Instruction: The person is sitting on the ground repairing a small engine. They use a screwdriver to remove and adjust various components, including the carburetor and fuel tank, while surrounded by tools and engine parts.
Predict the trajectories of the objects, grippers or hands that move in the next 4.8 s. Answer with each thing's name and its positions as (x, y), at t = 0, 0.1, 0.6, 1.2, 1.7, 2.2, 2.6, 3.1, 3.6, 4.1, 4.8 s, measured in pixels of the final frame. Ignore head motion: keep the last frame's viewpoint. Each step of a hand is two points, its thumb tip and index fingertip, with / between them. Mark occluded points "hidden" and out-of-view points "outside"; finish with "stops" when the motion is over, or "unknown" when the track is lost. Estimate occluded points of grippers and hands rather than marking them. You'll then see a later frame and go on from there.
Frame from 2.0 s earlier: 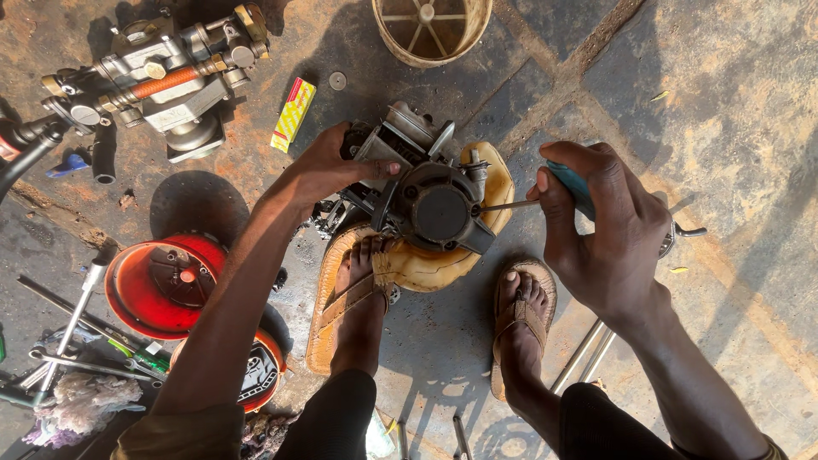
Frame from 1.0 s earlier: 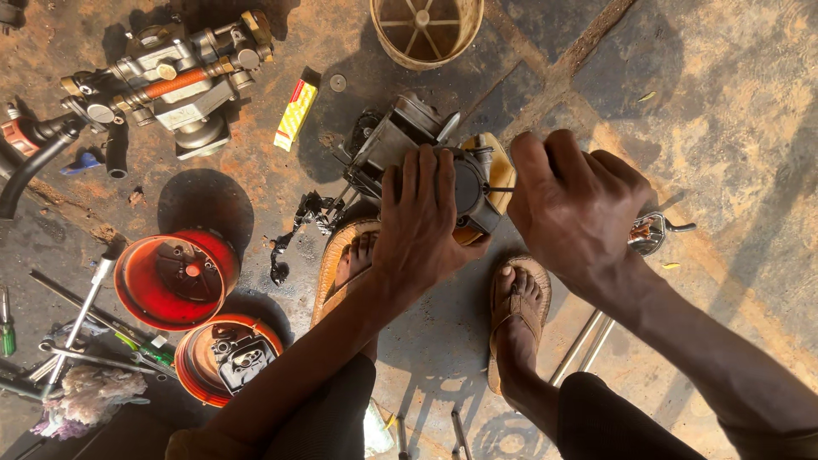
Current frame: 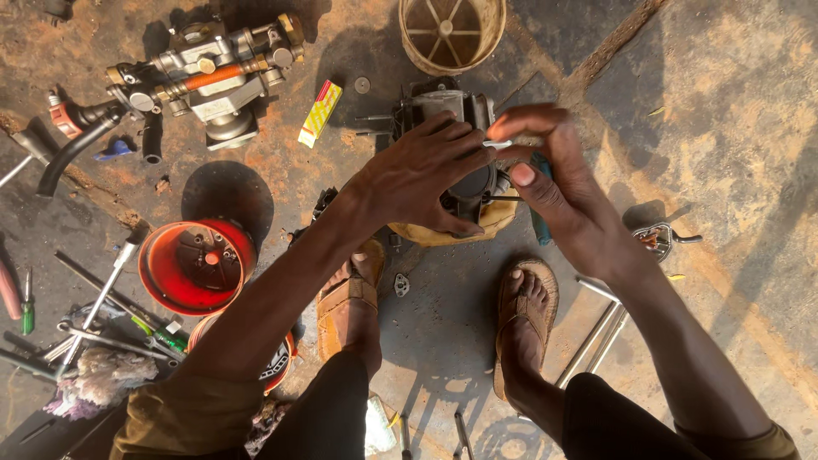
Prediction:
teal T-handle screwdriver: (538, 199) (547, 187) (485, 259) (460, 261) (421, 218) (424, 234) (459, 237) (486, 254) (475, 251) (464, 239) hidden
round black engine cover: (469, 181) (470, 183) (448, 191) stops
left hand: (477, 242)/(490, 147) (471, 245)/(489, 155) (480, 265)/(506, 240) (468, 256)/(465, 233) (423, 221)/(452, 219) (433, 220)/(452, 209) (433, 236)/(468, 226) (478, 251)/(471, 233) (464, 239)/(493, 233) (462, 225)/(471, 207) (460, 216)/(461, 207)
right hand: (487, 182)/(503, 183) (510, 193)/(550, 188) (517, 315)/(498, 295) (551, 254)/(538, 253) (568, 282)/(542, 278) (477, 309)/(449, 271) (465, 214)/(485, 202) (491, 303)/(492, 239) (514, 278)/(507, 263) (486, 274)/(501, 243) (509, 268)/(513, 279)

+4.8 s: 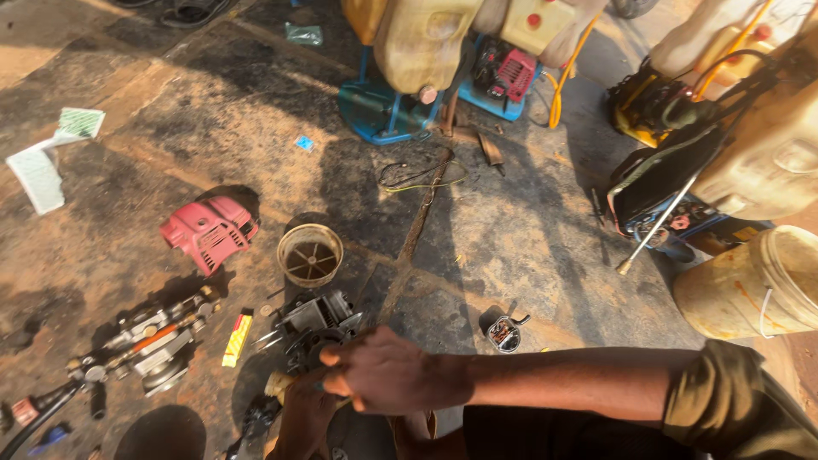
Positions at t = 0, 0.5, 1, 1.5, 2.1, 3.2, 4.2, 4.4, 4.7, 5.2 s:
teal T-handle screwdriver: hidden hidden (361, 393) (368, 399) hidden (336, 334) (329, 328) (334, 320) (328, 359) hidden
round black engine cover: (320, 353) (320, 353) (320, 353) (320, 353) (320, 353) (334, 362) (341, 364) (343, 365) (341, 366) (345, 374)
left hand: (343, 382)/(340, 375) (353, 374)/(348, 366) (346, 384)/(356, 367) (366, 382)/(356, 364) (361, 379)/(353, 368) (359, 382)/(322, 353) (359, 391)/(314, 355) (359, 392)/(316, 355) (363, 395)/(316, 355) (371, 394)/(315, 354)
right hand: (356, 376)/(363, 383) (345, 391)/(345, 352) (368, 371)/(333, 364) (389, 405)/(323, 381) (366, 414)/(323, 390) (346, 342)/(332, 335) (335, 333)/(325, 330) (340, 328)/(329, 323) (350, 365)/(329, 346) (323, 356)/(323, 355)

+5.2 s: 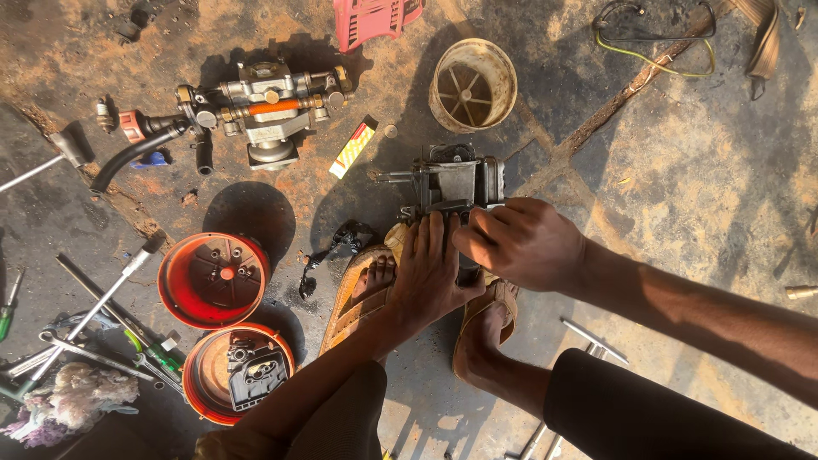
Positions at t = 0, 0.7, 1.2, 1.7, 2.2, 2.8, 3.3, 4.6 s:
teal T-handle screwdriver: hidden hidden (484, 242) (521, 263) (496, 242) (529, 254) stops
round black engine cover: (465, 249) (458, 233) (468, 242) stops
left hand: (485, 285)/(451, 216) (465, 278)/(458, 227) (476, 282)/(459, 217) (494, 262)/(519, 247) (496, 243)/(518, 225) (485, 236)/(501, 223) (486, 240)/(498, 231) (490, 240)/(507, 235)
right hand: (475, 231)/(479, 232) (487, 293)/(446, 275) (512, 292)/(473, 244) (609, 313)/(554, 276) (684, 446)/(642, 422) (670, 372)/(644, 314) (657, 344)/(630, 299) (643, 325)/(625, 276)

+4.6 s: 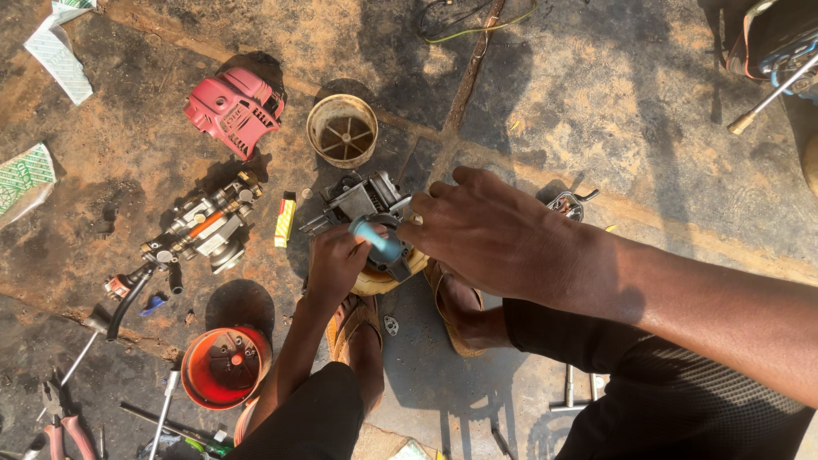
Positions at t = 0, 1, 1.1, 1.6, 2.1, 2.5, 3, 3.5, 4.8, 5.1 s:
teal T-handle screwdriver: (372, 236) (397, 218) (398, 218) (402, 262) (414, 268) (417, 267) hidden hidden (416, 303) (414, 266)
round black engine cover: (385, 245) (387, 245) (387, 244) (392, 237) stops
left hand: (373, 237)/(383, 227) (374, 234)/(379, 221) (375, 234)/(377, 220) (372, 241)/(376, 217) (392, 274)/(370, 217) (392, 274)/(372, 220) (418, 280)/(362, 220) (420, 275)/(363, 221) stops
right hand: (440, 248)/(411, 221) (415, 249)/(400, 242) (419, 242)/(405, 236) (424, 245)/(415, 243) (430, 261)/(408, 252) (432, 257)/(416, 246) (423, 298)/(424, 284) (421, 292)/(430, 285) (419, 320)/(386, 278) (397, 285)/(398, 264)

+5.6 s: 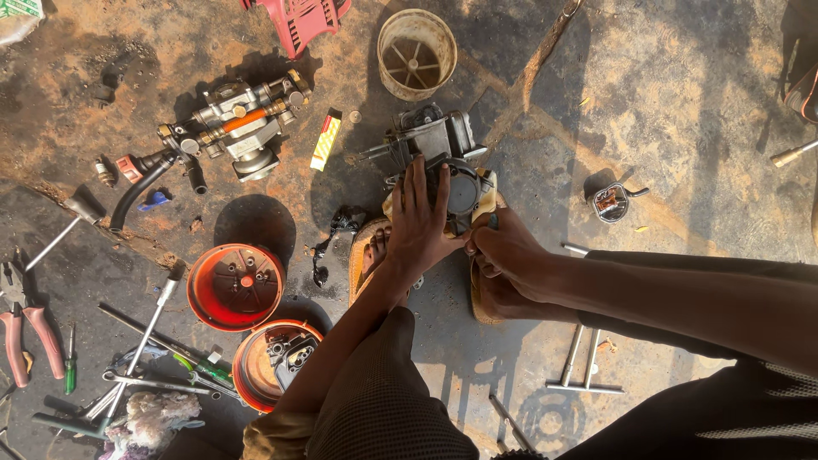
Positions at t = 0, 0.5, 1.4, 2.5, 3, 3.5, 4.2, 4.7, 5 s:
teal T-handle screwdriver: (492, 222) (489, 223) hidden (460, 230) (466, 216) (451, 229) (453, 206) (461, 204) (442, 214)
small engine with yellowish fuel tank: (435, 153) (435, 154) (432, 149) (415, 142) stops
round black engine cover: (459, 192) (459, 191) (457, 187) (439, 172) stops
left hand: (475, 236)/(440, 162) (472, 231)/(444, 163) (455, 229)/(453, 174) (440, 225)/(468, 217) (459, 222)/(453, 215) (439, 221)/(453, 215) (445, 219)/(459, 208) (444, 211)/(436, 203) (446, 212)/(435, 204)
right hand: (471, 239)/(465, 238) (473, 229)/(477, 245) (491, 279)/(448, 248) (507, 233)/(529, 231) (480, 249)/(493, 206) (495, 246)/(510, 248) (480, 236)/(476, 238) (463, 227)/(493, 207) (484, 209)/(451, 195)

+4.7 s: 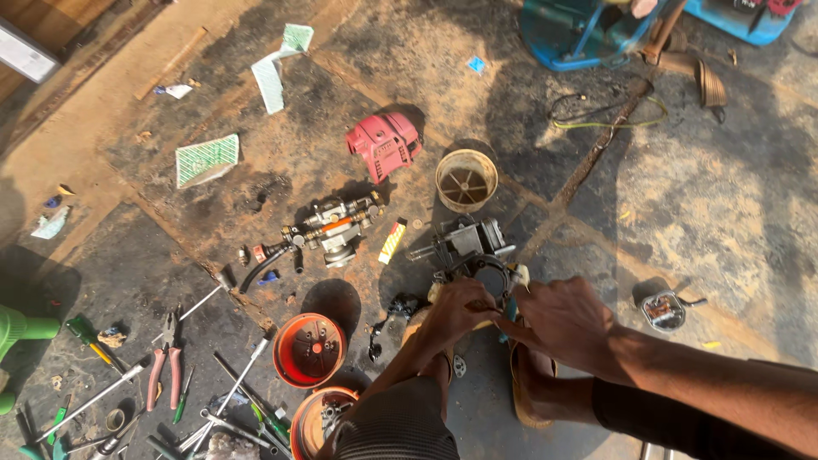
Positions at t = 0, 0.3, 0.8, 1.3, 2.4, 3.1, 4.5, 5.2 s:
teal T-handle screwdriver: (510, 309) (495, 317) hidden hidden (502, 319) (494, 314) (509, 237) (503, 238)
round black engine cover: (488, 280) (488, 280) (488, 280) (488, 280) (488, 280) (488, 280) (368, 291) (357, 288)
left hand: (499, 315)/(492, 308) (500, 316)/(490, 309) (489, 306)/(497, 306) (497, 306)/(489, 304) (496, 311)/(496, 304) (486, 303)/(482, 290) (378, 314)/(371, 265) (453, 323)/(466, 291)
right hand: (508, 328)/(536, 312) (530, 314)/(500, 301) (513, 311)/(514, 309) (514, 294)/(518, 280) (498, 291)/(497, 256) (505, 320)/(484, 307) (518, 255)/(504, 234) (518, 250)/(498, 232)

